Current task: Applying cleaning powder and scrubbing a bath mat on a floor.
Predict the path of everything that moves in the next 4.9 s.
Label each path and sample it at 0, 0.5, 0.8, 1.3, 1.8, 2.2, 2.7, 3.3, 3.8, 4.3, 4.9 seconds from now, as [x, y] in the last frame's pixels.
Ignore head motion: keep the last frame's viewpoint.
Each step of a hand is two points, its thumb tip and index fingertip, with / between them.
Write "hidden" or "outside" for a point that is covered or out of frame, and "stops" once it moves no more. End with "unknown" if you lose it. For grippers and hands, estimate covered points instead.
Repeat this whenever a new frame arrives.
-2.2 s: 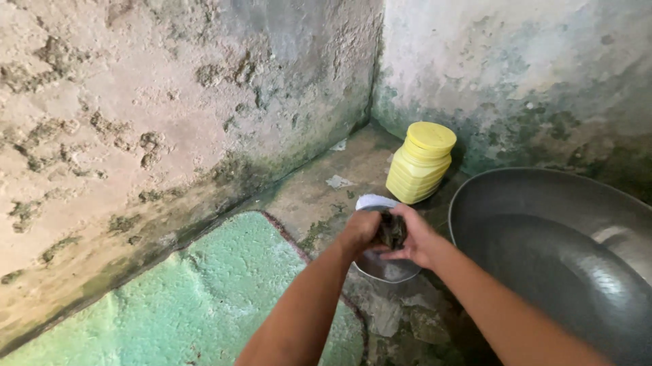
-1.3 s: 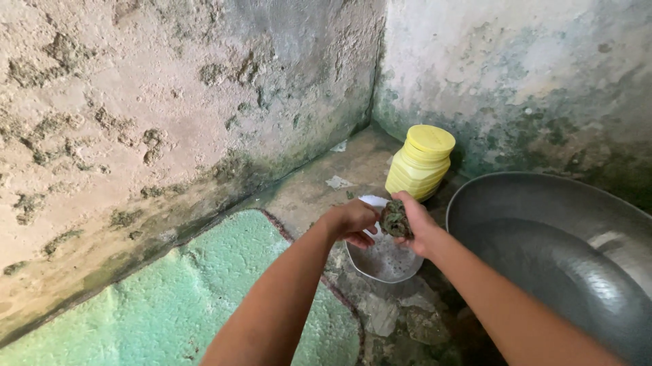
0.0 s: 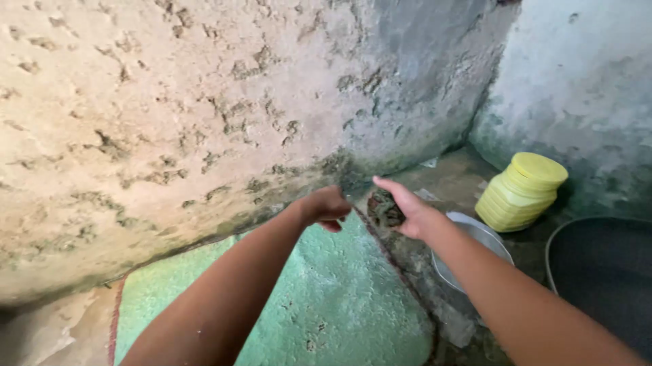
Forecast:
dark green scrubbing pad: [384, 208] [284, 228] [257, 232] [281, 232] hidden hidden hidden [282, 227] [291, 231] [286, 237] [297, 237]
left hand: [346, 208]/[346, 217] [254, 225]/[250, 232] [261, 244]/[251, 239] [257, 241]/[265, 239] [253, 249]/[260, 241] [258, 258]/[265, 233] [252, 250]/[249, 235] [251, 255]/[254, 229] [259, 253]/[258, 234] [262, 254]/[262, 236] [264, 252]/[263, 235]
right hand: [374, 179]/[372, 195] [271, 215]/[286, 210] [253, 239]/[254, 222] [281, 237]/[282, 226] [285, 235]/[286, 226] [262, 231]/[268, 229] [279, 215]/[290, 214] [279, 231]/[279, 221] [287, 233]/[289, 225] [280, 253]/[279, 242] [295, 246]/[294, 236]

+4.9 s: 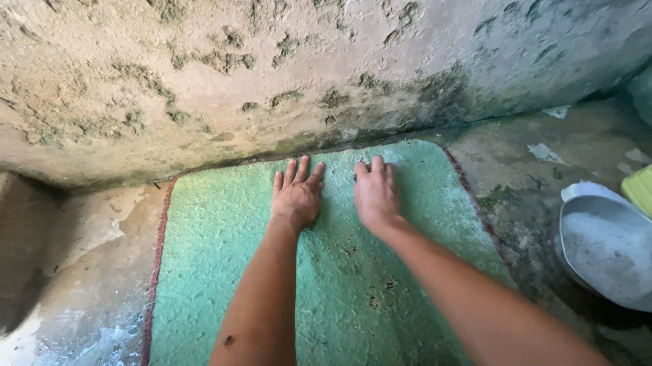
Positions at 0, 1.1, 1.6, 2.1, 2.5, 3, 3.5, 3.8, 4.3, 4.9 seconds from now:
dark green scrubbing pad: [364, 175] [346, 187] [381, 190] [330, 198] [381, 193] [328, 221] [385, 202] [320, 225] [393, 213] [350, 245]
left hand: [320, 184]/[320, 163] [319, 189]/[321, 167] [322, 193]/[320, 169] [321, 194]/[321, 171] [311, 199]/[314, 173] [315, 211]/[317, 184] [309, 214]/[315, 186] [310, 216]/[314, 188] [314, 222]/[317, 196] [316, 228]/[318, 199]
right hand: [359, 185]/[359, 173] [344, 198]/[342, 186] [375, 196]/[380, 184] [320, 195]/[331, 190] [372, 191]/[380, 186] [320, 212]/[331, 211] [371, 199]/[384, 198] [321, 229]/[317, 223] [392, 225]/[386, 203] [339, 260]/[343, 240]

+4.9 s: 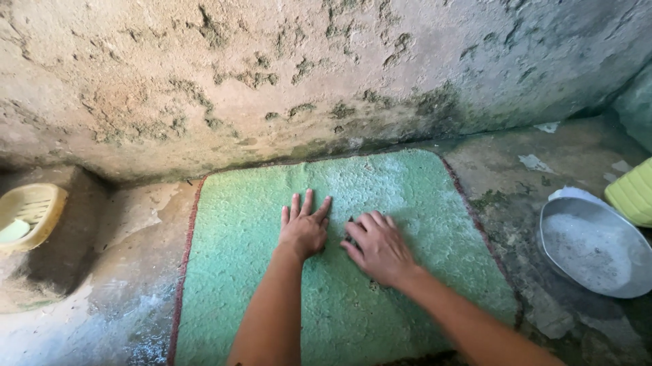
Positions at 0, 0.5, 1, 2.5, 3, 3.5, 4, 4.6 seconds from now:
dark green scrubbing pad: [354, 233] hidden hidden hidden [413, 245] [467, 197] [583, 216] [588, 252]
left hand: [326, 220]/[329, 196] [326, 221]/[329, 197] [325, 222]/[329, 198] [332, 234]/[331, 207] [345, 233]/[339, 209] [457, 198]/[440, 206] [574, 198]/[551, 194] [569, 247]/[582, 221]
right hand: [345, 245]/[349, 229] [389, 212]/[400, 215] [353, 230]/[364, 233] [353, 270]/[364, 267] [415, 229]/[430, 234] [477, 186]/[480, 180] [620, 211]/[628, 210] [592, 256]/[603, 241]

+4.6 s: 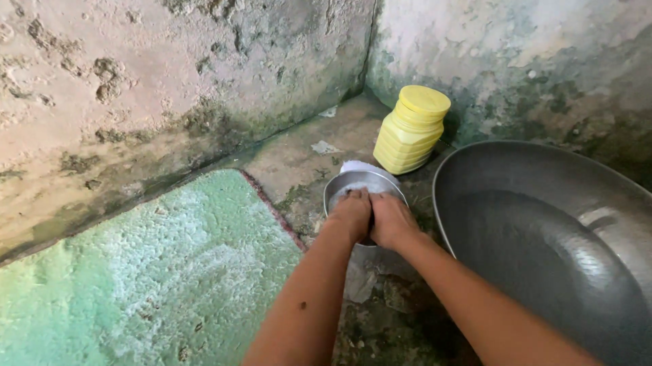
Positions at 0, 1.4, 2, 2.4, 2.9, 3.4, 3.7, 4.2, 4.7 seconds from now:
dark green scrubbing pad: [371, 218] [365, 200] [364, 200] [360, 194] [268, 218] [182, 307] [192, 349] outside outside
left hand: [362, 217]/[363, 191] [363, 170]/[364, 181] [329, 176]/[329, 185] [316, 185]/[316, 193] [240, 221]/[239, 227] [172, 313]/[168, 310] outside/[157, 331] outside/[150, 348] outside
right hand: [368, 223]/[371, 207] [383, 169]/[358, 183] [364, 171]/[359, 184] [349, 173]/[362, 174] [249, 211]/[274, 196] [165, 321]/[182, 291] outside/[188, 330] outside outside

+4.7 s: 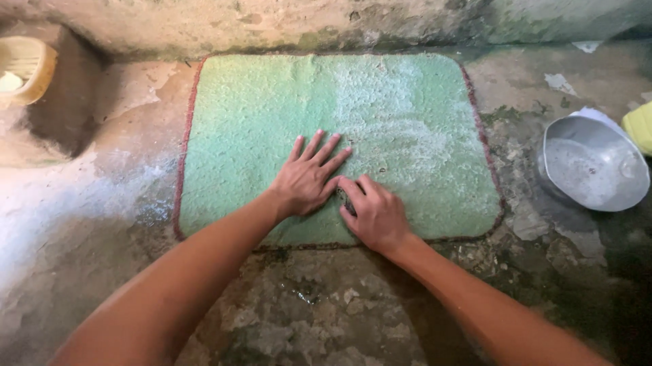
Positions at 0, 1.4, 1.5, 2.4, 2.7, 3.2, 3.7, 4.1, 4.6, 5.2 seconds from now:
dark green scrubbing pad: [349, 199] [393, 191] [389, 194] [432, 173] [353, 177] [448, 124] [388, 135] [411, 85] [405, 77] [384, 56]
left hand: [341, 179]/[348, 147] [317, 189]/[322, 154] [319, 192]/[324, 156] [331, 168]/[332, 136] [348, 141]/[347, 111] [366, 114]/[356, 84] [371, 98]/[370, 73] [376, 84]/[374, 59] [379, 72]/[379, 51] [374, 64]/[377, 48]
right hand: [342, 206]/[340, 182] [381, 192]/[390, 183] [375, 192]/[386, 187] [421, 168]/[432, 163] [341, 172]/[351, 163] [435, 119]/[448, 112] [378, 136]/[384, 114] [411, 95]/[418, 77] [401, 88]/[397, 71] [381, 65]/[382, 42]

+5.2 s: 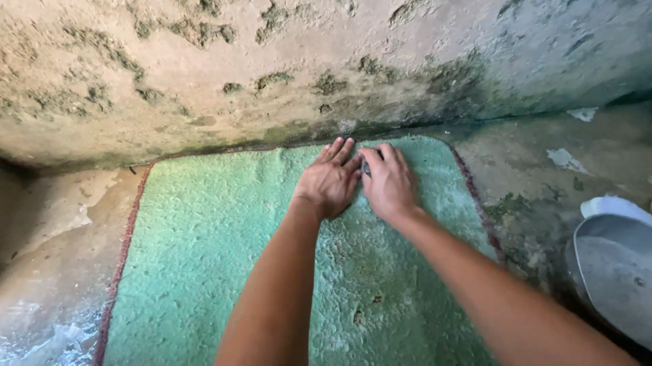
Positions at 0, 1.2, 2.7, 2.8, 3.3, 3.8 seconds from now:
dark green scrubbing pad: [368, 166] [427, 214] [397, 284] [408, 285] [593, 224] outside
left hand: [357, 174]/[358, 153] [369, 218]/[363, 182] [359, 261]/[344, 214] [360, 259]/[345, 213] [559, 250]/[567, 199] [646, 252]/[618, 234]
right hand: [365, 174]/[363, 151] [416, 233]/[412, 209] [401, 299]/[400, 268] [406, 301]/[401, 268] [594, 229]/[616, 195] outside

